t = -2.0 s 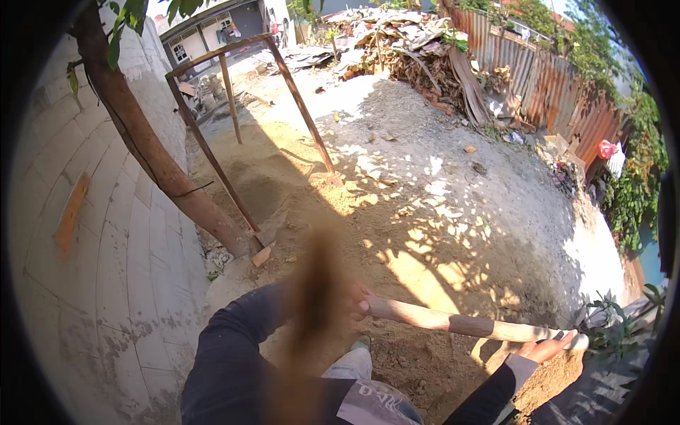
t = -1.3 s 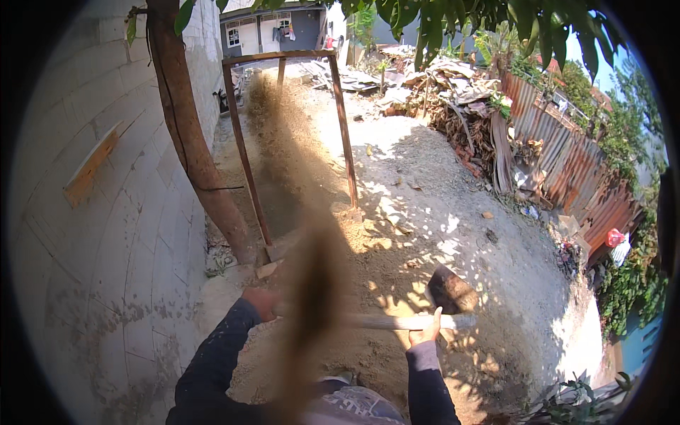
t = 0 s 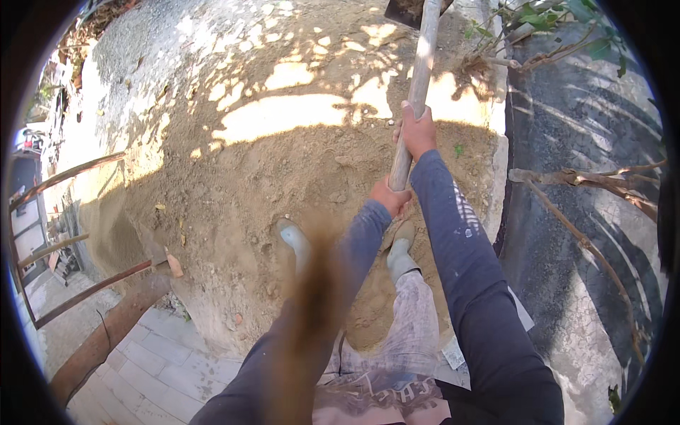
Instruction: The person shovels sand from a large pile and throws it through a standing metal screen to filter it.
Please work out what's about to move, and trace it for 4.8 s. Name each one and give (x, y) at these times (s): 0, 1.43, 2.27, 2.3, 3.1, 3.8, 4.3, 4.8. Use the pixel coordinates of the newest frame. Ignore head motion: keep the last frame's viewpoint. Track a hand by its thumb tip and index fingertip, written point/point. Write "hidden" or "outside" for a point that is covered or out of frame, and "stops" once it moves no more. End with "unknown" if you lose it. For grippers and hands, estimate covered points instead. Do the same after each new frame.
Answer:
wooden-handled hoe with metal blade: (421, 80) (129, 289) (230, 258) (256, 268) (463, 147) (446, 226) (514, 280) (55, 341)
left hand: (406, 201)/(398, 194) (121, 376)/(138, 365) (203, 336)/(198, 327) (209, 338)/(204, 328) (362, 312)/(354, 298) (451, 287)/(445, 291) (516, 361)/(507, 362) (121, 405)/(127, 391)
right hand: (403, 104)/(408, 112) (259, 6)/(257, 23) (259, 185)/(265, 188) (286, 191)/(291, 193) (476, 105)/(485, 95) (437, 234)/(431, 243) (538, 239)/(524, 229) unknown

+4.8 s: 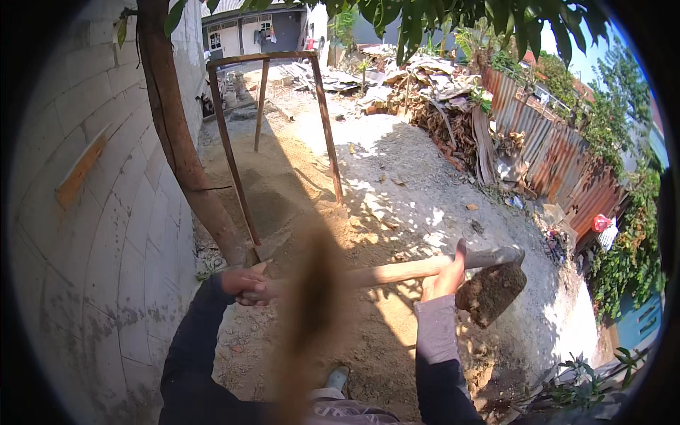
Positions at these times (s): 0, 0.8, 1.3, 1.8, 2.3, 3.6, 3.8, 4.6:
wooden-handled hoe with metal blade: (414, 270) (390, 390) outside (483, 406) outside (341, 212) (366, 301) (479, 391)
left hand: (267, 286)/(276, 293) (319, 372)/(328, 363) outside/(349, 424) outside outside (233, 243)/(234, 227) (273, 324)/(275, 313) (428, 416)/(426, 410)
right hand: (479, 247)/(468, 246) (422, 391)/(420, 392) outside (470, 410)/(469, 414) outside (385, 193)/(378, 198) (390, 286)/(389, 291) (488, 383)/(484, 387)

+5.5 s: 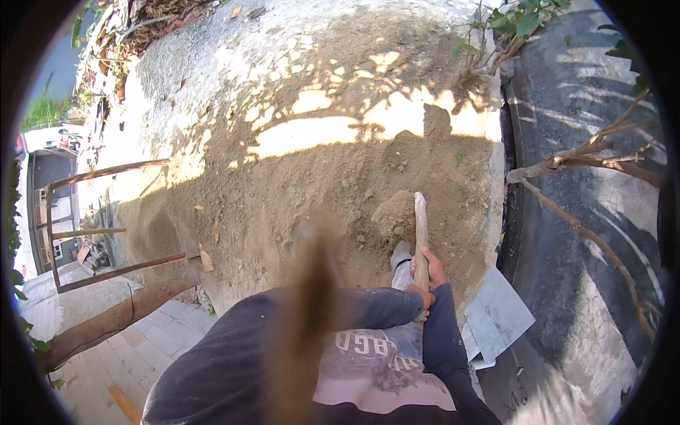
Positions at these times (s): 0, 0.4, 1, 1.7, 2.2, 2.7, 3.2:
wooden-handled hoe with metal blade: (422, 236) (414, 210) (67, 271) (297, 162) (360, 119) (291, 143) (189, 159)
left hand: (429, 297)/(426, 302) (305, 279)/(308, 284) (105, 348)/(98, 341) (140, 239)/(138, 225) (29, 256)/(21, 250) (97, 226)/(98, 214) (170, 224)/(171, 220)
right hand: (424, 246)/(415, 255) (518, 164)/(504, 157) (55, 191)/(59, 205) (329, 130)/(330, 135) (394, 124)/(395, 129) (286, 103)/(290, 106) (208, 116)/(212, 117)

